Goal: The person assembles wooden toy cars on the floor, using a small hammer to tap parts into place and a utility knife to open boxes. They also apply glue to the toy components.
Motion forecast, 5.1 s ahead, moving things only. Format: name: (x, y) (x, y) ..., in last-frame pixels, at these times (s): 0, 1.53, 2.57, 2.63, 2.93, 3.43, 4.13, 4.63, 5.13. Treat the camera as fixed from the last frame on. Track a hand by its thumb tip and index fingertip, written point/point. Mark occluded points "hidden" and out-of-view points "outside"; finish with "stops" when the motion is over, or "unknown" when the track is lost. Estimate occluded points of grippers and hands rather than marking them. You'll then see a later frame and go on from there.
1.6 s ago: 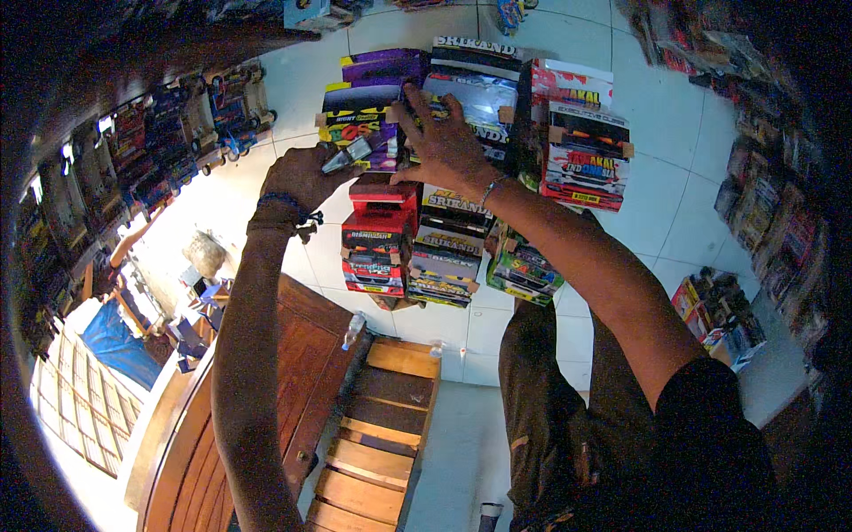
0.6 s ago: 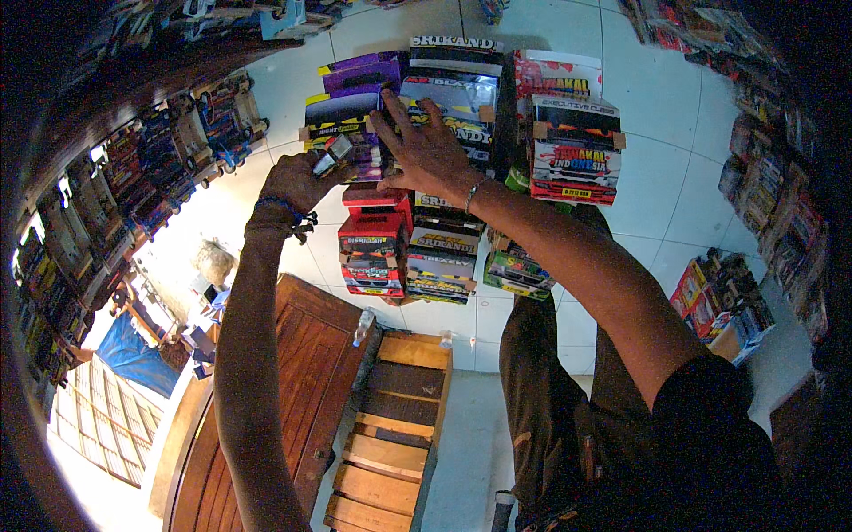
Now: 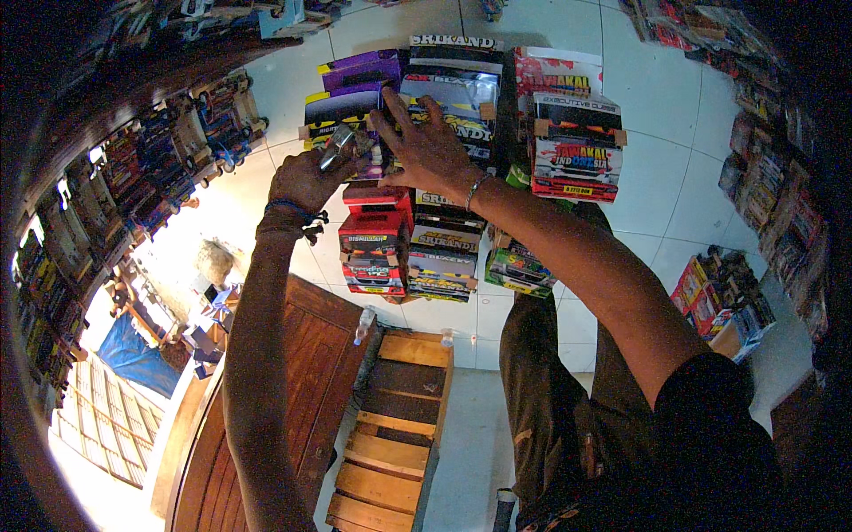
metal staple gun: (335, 148) (333, 158) (340, 156) (340, 156) (342, 154) (345, 149) (317, 188) (299, 175) (290, 166)
left hand: (359, 169)/(326, 169) (356, 176)/(333, 175) (362, 173)/(332, 169) (362, 173)/(333, 171) (370, 169)/(337, 170) (369, 163)/(335, 167) (335, 195)/(317, 201) (318, 179)/(299, 184) (303, 175)/(280, 180)
right hand: (383, 185)/(378, 113) (384, 182)/(376, 113) (387, 181)/(375, 116) (387, 180)/(375, 115) (387, 179)/(376, 112) (385, 177)/(377, 108) (381, 190)/(359, 109) (344, 177)/(314, 114) (343, 181)/(311, 121)

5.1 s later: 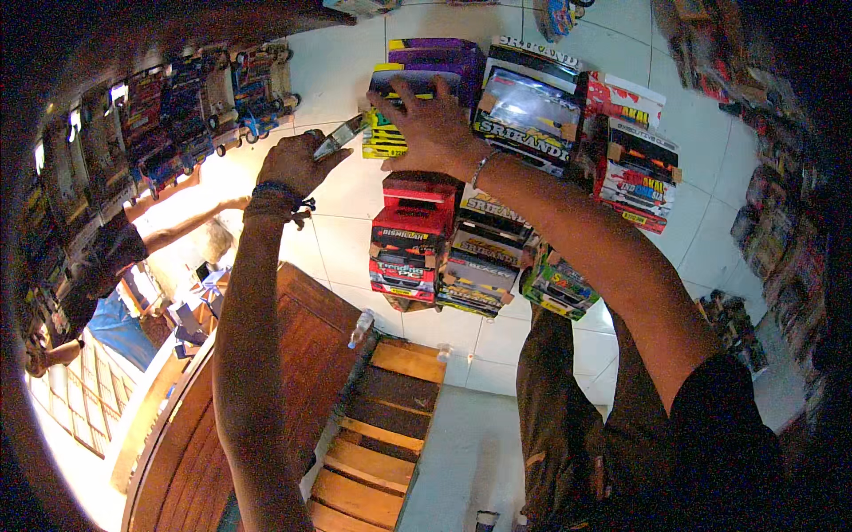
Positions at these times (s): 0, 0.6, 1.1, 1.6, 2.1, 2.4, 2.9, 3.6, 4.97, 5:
metal staple gun: (335, 140) (332, 124) (331, 115) (331, 116) (333, 116) (334, 119) (339, 119) (351, 289) (400, 273) (400, 273)
left hand: (350, 152)/(319, 154) (342, 140)/(316, 129) (341, 132)/(314, 115) (337, 134)/(316, 112) (345, 133)/(320, 108) (347, 134)/(318, 107) (349, 134)/(318, 116) (356, 298)/(342, 301) (406, 285)/(388, 278) (406, 285)/(388, 277)
right hand: (391, 168)/(371, 96) (388, 170)/(361, 101) (387, 170)/(364, 102) (387, 170)/(363, 101) (387, 169)/(364, 100) (388, 168)/(364, 101) (389, 168)/(365, 98) (406, 261)/(401, 204) (420, 298)/(435, 240) (420, 298)/(435, 240)

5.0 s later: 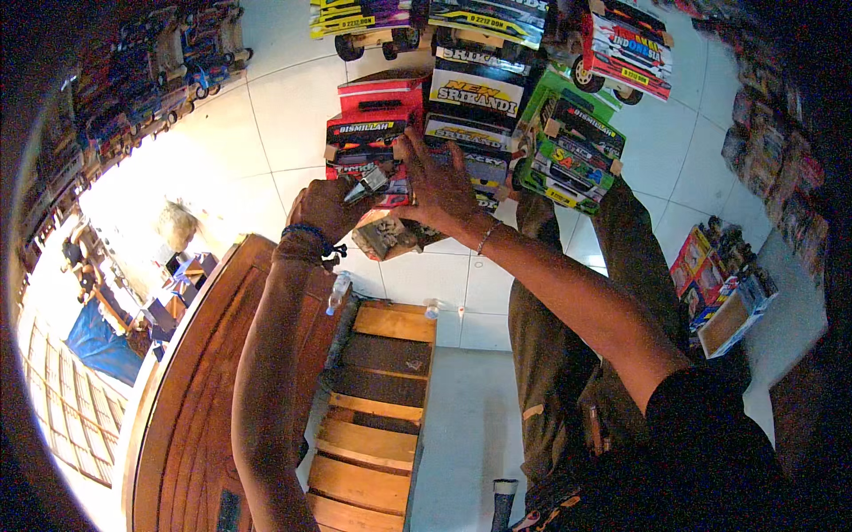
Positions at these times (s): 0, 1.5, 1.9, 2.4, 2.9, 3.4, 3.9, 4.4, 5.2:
metal staple gun: (365, 186) (324, 204) (308, 197) (309, 194) (308, 185) (320, 172) (322, 167) (321, 167) (451, 269)
left hand: (374, 198)/(352, 196) (342, 208)/(321, 217) (325, 208)/(302, 213) (318, 203)/(297, 206) (315, 194)/(296, 186) (311, 185)/(297, 162) (314, 191)/(295, 163) (319, 186)/(296, 161) (463, 272)/(460, 273)
right hand: (393, 217)/(403, 139) (389, 218)/(392, 137) (360, 220)/(332, 142) (362, 217)/(326, 147) (362, 217)/(328, 150) (359, 214)/(329, 145) (359, 214)/(332, 146) (362, 215)/(328, 147) (481, 234)/(490, 179)

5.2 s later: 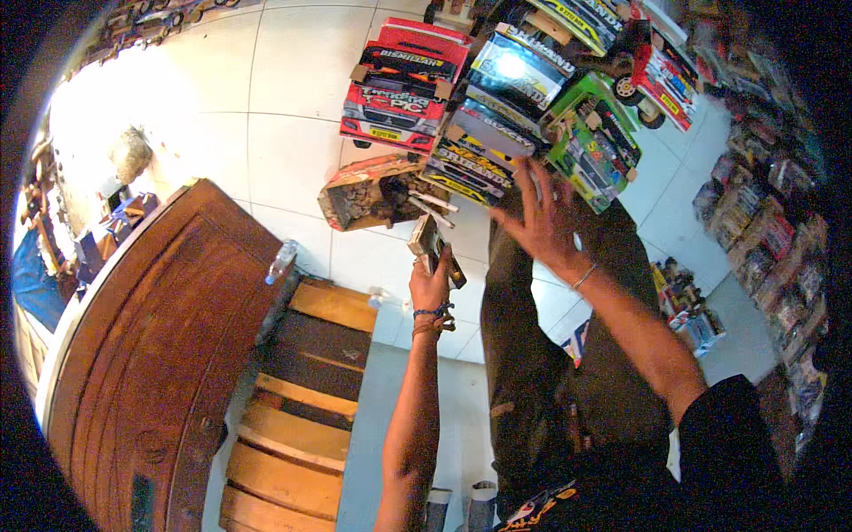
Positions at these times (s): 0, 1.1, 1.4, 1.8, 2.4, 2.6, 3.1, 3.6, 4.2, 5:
metal staple gun: (430, 247) (450, 194) (461, 171) (459, 166) (461, 169) (464, 170) (467, 169) (468, 167) (470, 169) (472, 173)
left hand: (445, 251)/(437, 255) (462, 209)/(442, 200) (463, 189)/(439, 174) (464, 187)/(444, 165) (466, 187)/(445, 167) (470, 186)/(449, 166) (477, 186)/(455, 165) (470, 184)/(455, 166) (474, 189)/(446, 172) (481, 184)/(456, 161)
right hand: (487, 209)/(517, 151) (465, 201)/(521, 147) (467, 199)/(521, 142) (467, 202)/(520, 142) (467, 200)/(519, 140) stops

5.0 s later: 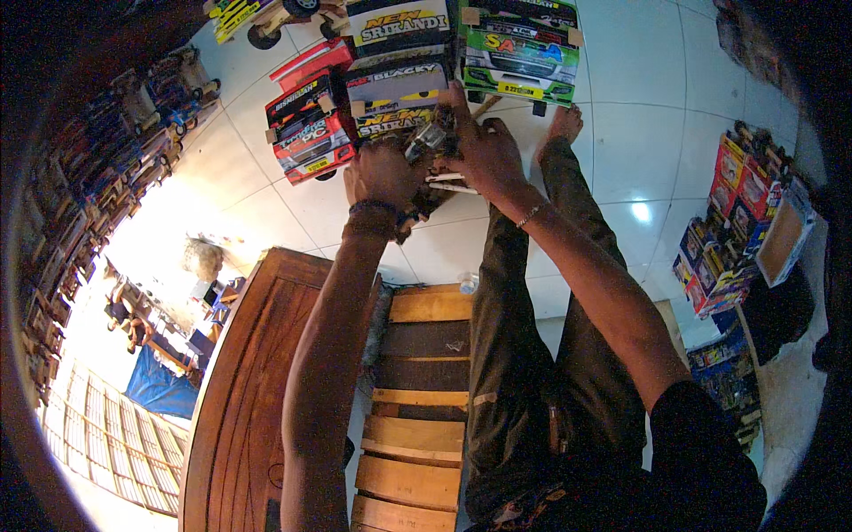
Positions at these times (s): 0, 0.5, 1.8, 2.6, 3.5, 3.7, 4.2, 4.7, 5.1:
metal staple gun: (423, 144) (375, 182) (333, 138) (342, 134) (335, 143) (336, 144) (339, 141) (325, 205) (439, 264)
left hand: (434, 150)/(406, 141) (393, 187)/(371, 200) (324, 145)/(303, 132) (330, 141)/(309, 129) (309, 142)/(305, 133) (311, 142)/(306, 132) (325, 145)/(309, 133) (328, 221)/(314, 200) (445, 278)/(428, 278)
right hand: (437, 164)/(453, 85) (432, 144)/(386, 97) (394, 154)/(348, 91) (381, 159)/(346, 91) (395, 152)/(344, 91) (395, 154)/(347, 93) (390, 156)/(344, 96) (412, 163)/(368, 92) (421, 164)/(381, 115)

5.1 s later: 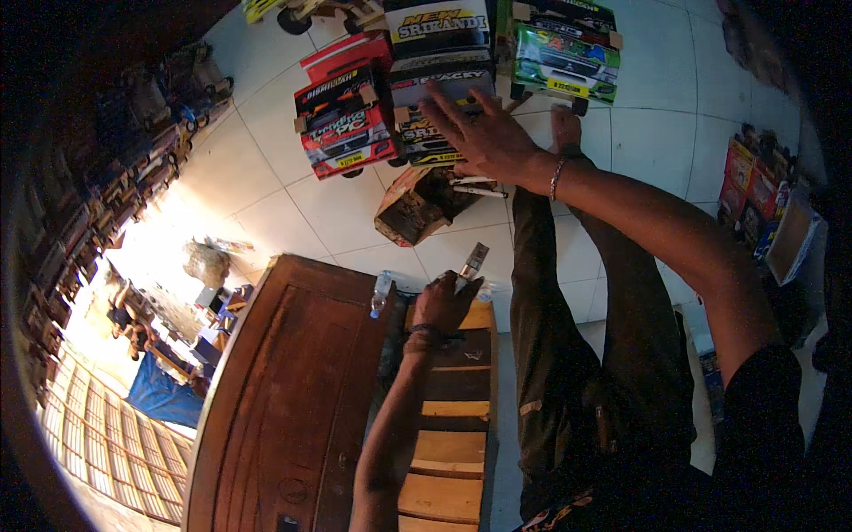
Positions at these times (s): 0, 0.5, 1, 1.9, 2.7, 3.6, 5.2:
metal staple gun: (470, 269) (458, 209) (353, 158) (345, 143) (351, 145) (490, 285) (471, 183)
left hand: (477, 283)/(457, 283) (456, 233)/(430, 233) (360, 155)/(338, 148) (348, 135)/(330, 121) (360, 135)/(342, 125) (495, 296)/(473, 295) (506, 258)/(503, 270)
right hand: (456, 164)/(420, 110) (455, 152)/(400, 89) (446, 162)/(388, 90) (431, 156)/(386, 88) (435, 160)/(386, 92) (455, 146)/(410, 73) (482, 57)/(434, 21)

